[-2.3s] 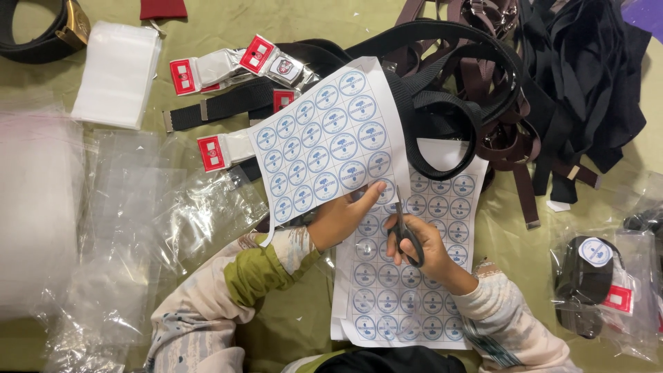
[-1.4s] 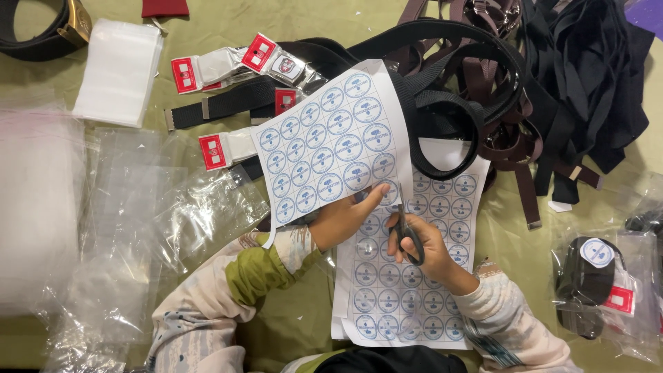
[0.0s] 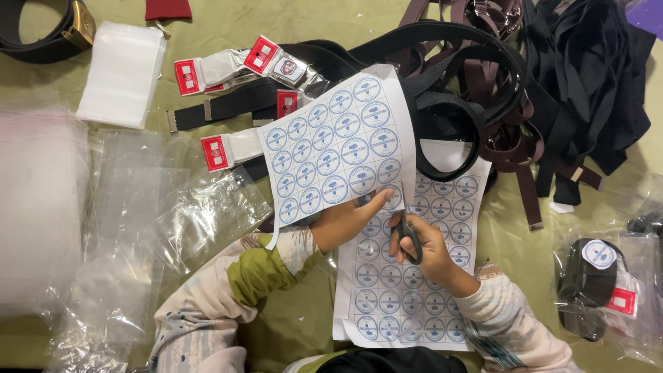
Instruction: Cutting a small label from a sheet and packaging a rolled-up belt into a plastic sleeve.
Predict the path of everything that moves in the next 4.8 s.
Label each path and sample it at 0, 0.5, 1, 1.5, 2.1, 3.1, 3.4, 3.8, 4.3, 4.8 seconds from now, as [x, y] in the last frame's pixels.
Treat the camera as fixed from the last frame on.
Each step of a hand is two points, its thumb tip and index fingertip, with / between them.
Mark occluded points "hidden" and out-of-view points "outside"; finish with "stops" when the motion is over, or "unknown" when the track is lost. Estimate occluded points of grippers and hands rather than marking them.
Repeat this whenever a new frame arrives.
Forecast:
partly cut sheet of round blue labels: [339, 147] [341, 149] [341, 149] [343, 134] [375, 142] [376, 140] [374, 139] stops
black-handled scissors: [405, 226] [406, 225] [406, 225] [405, 235] [443, 257] [426, 244] stops
left hand: [399, 185]/[379, 178] [380, 195]/[399, 175] [378, 199]/[398, 177] [378, 171]/[381, 155] [392, 203]/[399, 182] [386, 211]/[394, 194] [385, 210]/[392, 195] [382, 211]/[390, 199] stops
right hand: [402, 239]/[388, 227] [405, 237]/[390, 225] [402, 237]/[390, 224] [408, 254]/[387, 240] [441, 272]/[421, 258] [435, 263]/[403, 250] [436, 264]/[402, 250] [434, 262]/[401, 249] [430, 262]/[403, 249] [429, 259]/[402, 247]

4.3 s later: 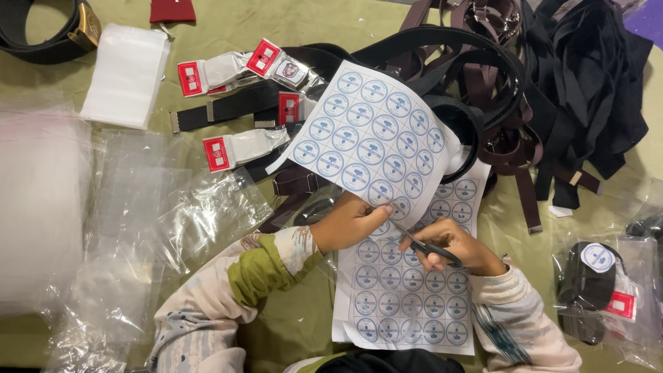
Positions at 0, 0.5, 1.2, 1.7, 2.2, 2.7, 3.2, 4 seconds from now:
partly cut sheet of round blue labels: [374, 140] [375, 136] [379, 137] [384, 134] [389, 136] stops
left hand: [378, 213]/[387, 202] [379, 211]/[388, 203] [379, 207]/[391, 195] [384, 197]/[365, 227] [386, 202]/[375, 226] [382, 212]/[375, 227] [380, 214]/[377, 225] [385, 220]/[388, 215]

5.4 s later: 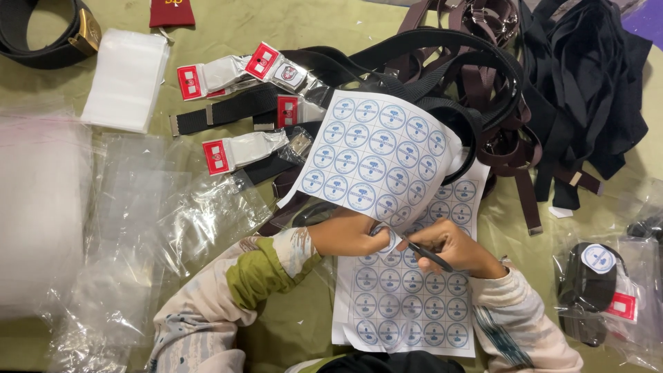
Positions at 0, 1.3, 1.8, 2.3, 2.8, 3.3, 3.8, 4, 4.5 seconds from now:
partly cut sheet of round blue labels: [373, 161] [376, 164] [357, 136] stops
black-handled scissors: [414, 248] [434, 328] [423, 221] [409, 236] stops
small round blue label: [383, 236] hidden [391, 204] [395, 211] [394, 212] [394, 208] [388, 200] [383, 197] [390, 216]
left hand: [378, 243]/[385, 230] [389, 223]/[390, 226] [390, 195]/[393, 207] [392, 207]/[381, 216] [392, 207]/[382, 218] [390, 204]/[385, 212] [386, 197]/[388, 199] [387, 189]/[390, 187] [395, 216]/[394, 175]
right hand: [418, 267]/[402, 252] [451, 349]/[404, 347] [438, 238]/[400, 219] [406, 255]/[389, 228] [406, 248]/[389, 228] [404, 248]/[390, 231] [400, 246]/[391, 229] [406, 246]/[389, 229] [409, 253]/[385, 230]

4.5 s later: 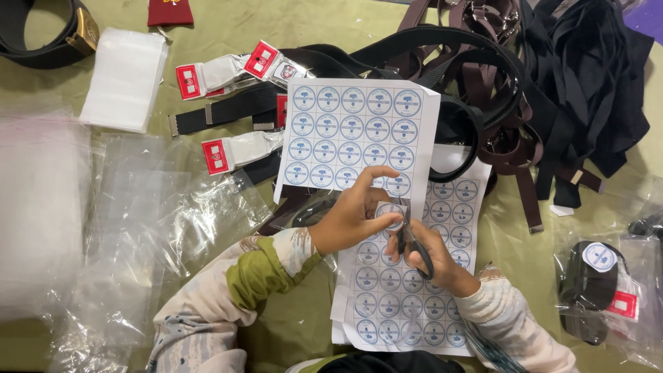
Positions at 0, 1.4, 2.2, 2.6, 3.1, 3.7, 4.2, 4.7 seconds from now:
small round blue label: [391, 217] [391, 207] [386, 189] [392, 210] [392, 211] [387, 203] [378, 191] [386, 214]
left hand: [396, 217]/[395, 175] [389, 206]/[395, 178] [384, 189]/[387, 184] [396, 204]/[395, 210] [396, 206]/[399, 206] [387, 196]/[394, 197] [382, 187]/[385, 184] [394, 204]/[400, 203]

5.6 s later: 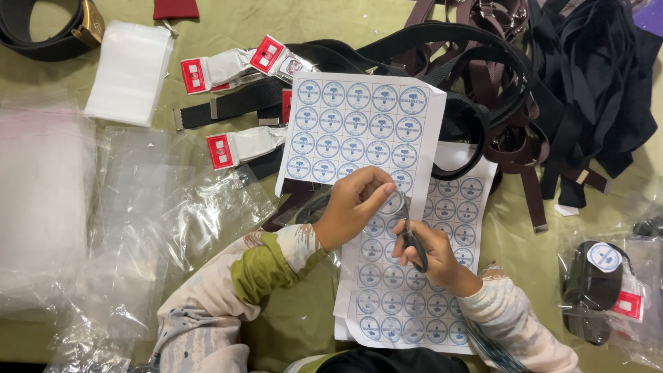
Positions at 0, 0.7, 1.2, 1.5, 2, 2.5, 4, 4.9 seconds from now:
partly cut sheet of round blue labels: [363, 133] [363, 133] [363, 133] [346, 137] [308, 131] [293, 134] stops
black-handled scissors: [408, 232] [443, 235] [462, 227] stops
small round blue label: [392, 201] [389, 195] [425, 217] [427, 222] [438, 233] [459, 203] [454, 231] [367, 244]
rolled black belt in a clear plastic sleeve: [312, 211] [312, 211] [312, 211] [330, 223] [323, 227] [315, 254] [332, 255] [348, 271]
left hand: [391, 185]/[395, 185] [387, 190]/[385, 191] [401, 222]/[417, 211] [333, 219]/[349, 196] [328, 213]/[350, 201] [308, 197]/[308, 210] [367, 209]/[349, 203] [398, 217]/[398, 218]
right hand: [405, 248]/[392, 231] [452, 240]/[447, 230] [426, 235]/[428, 207] [438, 233]/[436, 219] [459, 241]/[444, 229] [474, 213]/[471, 203] [470, 239]/[465, 232] [406, 267]/[374, 249]

